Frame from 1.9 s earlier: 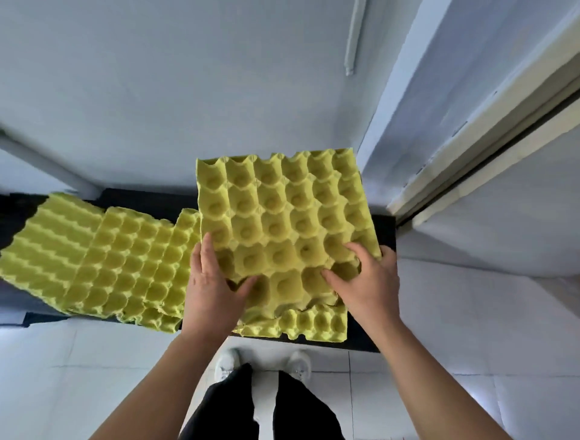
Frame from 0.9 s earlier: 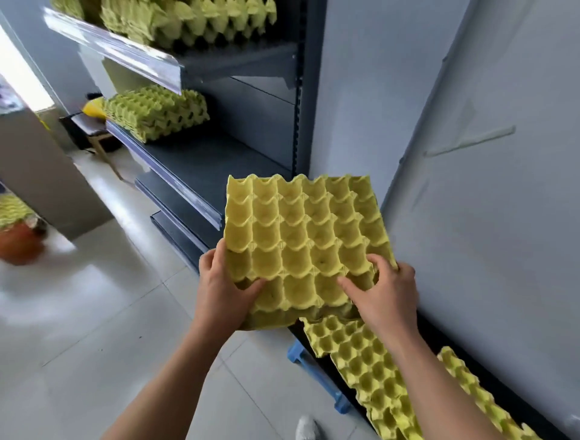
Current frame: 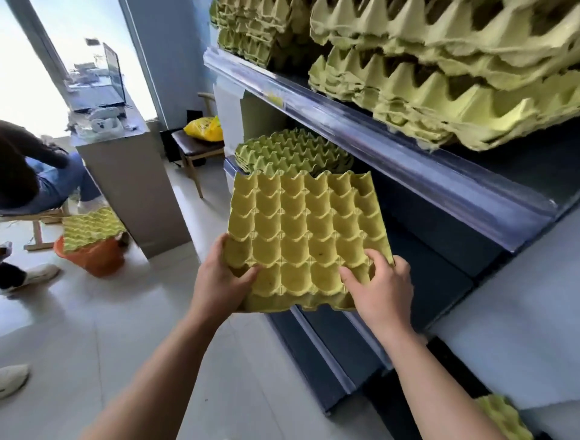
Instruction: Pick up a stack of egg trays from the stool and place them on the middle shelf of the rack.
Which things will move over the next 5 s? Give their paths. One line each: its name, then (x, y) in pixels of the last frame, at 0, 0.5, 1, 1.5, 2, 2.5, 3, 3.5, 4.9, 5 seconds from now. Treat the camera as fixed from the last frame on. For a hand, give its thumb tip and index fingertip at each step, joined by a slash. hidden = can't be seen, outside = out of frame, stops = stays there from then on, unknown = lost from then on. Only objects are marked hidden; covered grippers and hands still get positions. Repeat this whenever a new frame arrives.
yellow egg tray stack: (305, 238) (260, 159) (258, 128) (256, 125) (253, 124) (278, 144) stops
left hand: (261, 266)/(236, 233) (227, 175)/(217, 151) (234, 154)/(231, 125) (234, 141)/(239, 122) (238, 138)/(244, 120) (269, 214)/(280, 212) (377, 421)/(391, 414) outside outside outside
right hand: (340, 268)/(365, 251) (287, 191)/(311, 182) (279, 155)/(304, 149) (264, 144)/(290, 145) (263, 149)/(285, 149) (287, 239)/(302, 247) outside outside outside outside

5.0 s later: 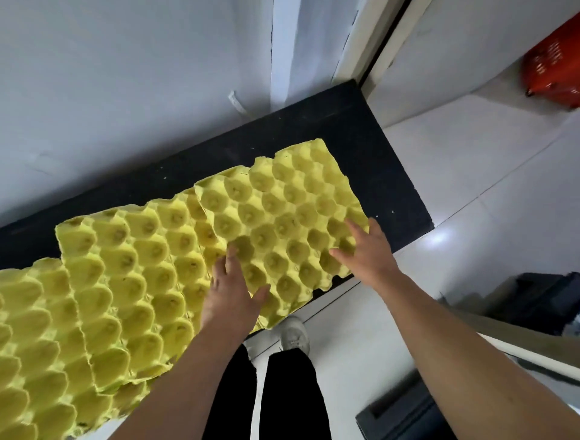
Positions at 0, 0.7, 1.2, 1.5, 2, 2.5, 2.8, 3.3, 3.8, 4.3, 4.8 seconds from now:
yellow egg tray stack: (281, 225) (269, 225) outside hidden hidden hidden hidden hidden hidden hidden hidden
left hand: (267, 282)/(227, 242) (265, 293)/(159, 254) unknown
right hand: (330, 247)/(347, 216) (333, 255)/(348, 206) outside unknown

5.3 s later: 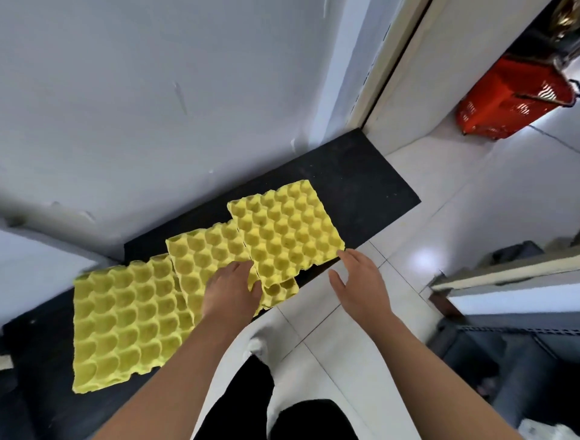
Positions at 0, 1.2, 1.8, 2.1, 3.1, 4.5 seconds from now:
yellow egg tray stack: (285, 231) (291, 219) (248, 199) (122, 286) hidden hidden
left hand: (259, 275)/(251, 254) (288, 254)/(255, 234) (250, 258)/(190, 237) (137, 376)/outside unknown
right hand: (331, 268)/(340, 249) (320, 239)/(328, 217) (299, 222)/(305, 184) (207, 286)/(215, 217) unknown

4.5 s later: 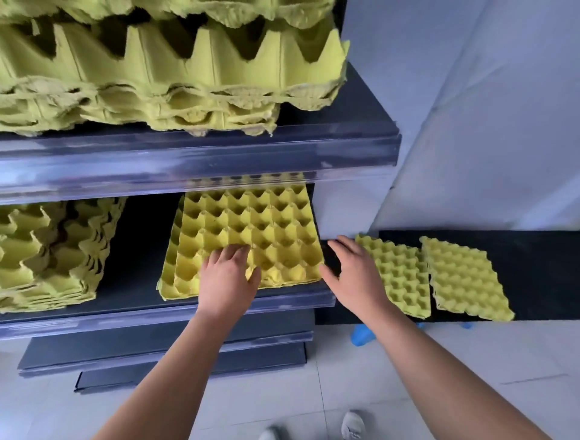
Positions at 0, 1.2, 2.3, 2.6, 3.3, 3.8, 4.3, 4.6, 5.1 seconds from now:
yellow egg tray stack: (465, 279) (465, 279) (494, 254) (520, 235) (468, 255) (317, 247) (233, 232) (202, 237) (190, 239)
left hand: (257, 269)/(244, 249) (482, 280)/(469, 264) (483, 290)/(454, 255) (504, 276)/(460, 246) (424, 314)/(355, 279) (279, 308)/(211, 270) (195, 278)/(140, 248) (186, 273)/(151, 242) (205, 267)/(196, 245)
right hand: (322, 267)/(332, 246) (539, 294)/(541, 286) (510, 288)/(513, 275) (533, 268)/(532, 251) (459, 273)/(452, 240) (334, 262)/(338, 227) (264, 262)/(284, 217) (251, 267)/(279, 227) (279, 269)/(293, 245)

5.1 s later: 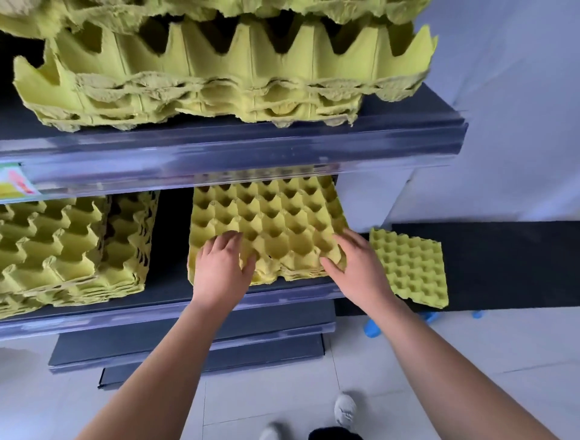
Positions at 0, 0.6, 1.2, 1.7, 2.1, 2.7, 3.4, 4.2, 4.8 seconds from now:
yellow egg tray stack: (267, 225) (439, 230) stops
yellow egg tray stack: (410, 267) (410, 267) (410, 267) (407, 261) (411, 259) (458, 223) (424, 218) (283, 218) (280, 218)
left hand: (250, 258)/(239, 237) (425, 284)/(420, 268) (419, 270)/(409, 258) (394, 286)/(373, 263) (402, 283)/(372, 256) (460, 256)/(425, 229) (447, 282)/(364, 247) (263, 267)/(224, 242) (256, 263)/(207, 236)
right hand: (322, 258)/(333, 235) (486, 289)/(489, 276) (472, 279)/(472, 270) (429, 290)/(437, 278) (432, 287)/(439, 272) (494, 253)/(497, 235) (486, 263)/(478, 219) (319, 258)/(336, 211) (315, 252)/(332, 213)

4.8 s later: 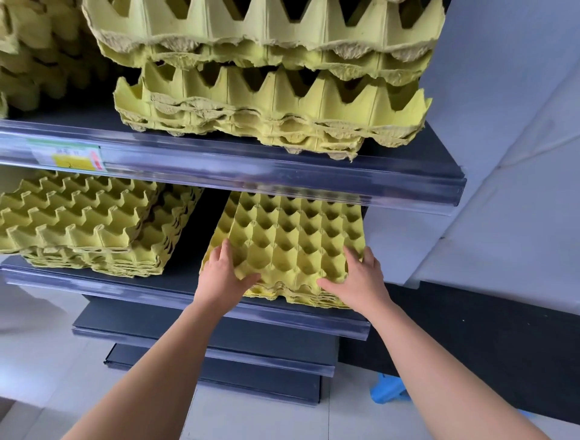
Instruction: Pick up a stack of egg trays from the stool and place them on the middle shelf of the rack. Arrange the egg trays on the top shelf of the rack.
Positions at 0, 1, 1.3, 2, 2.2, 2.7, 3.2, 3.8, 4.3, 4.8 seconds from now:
yellow egg tray stack: (295, 240) (198, 210) stops
left hand: (260, 275)/(225, 240) outside outside outside outside outside outside unknown
right hand: (317, 279)/(345, 247) outside outside outside outside outside outside outside outside outside

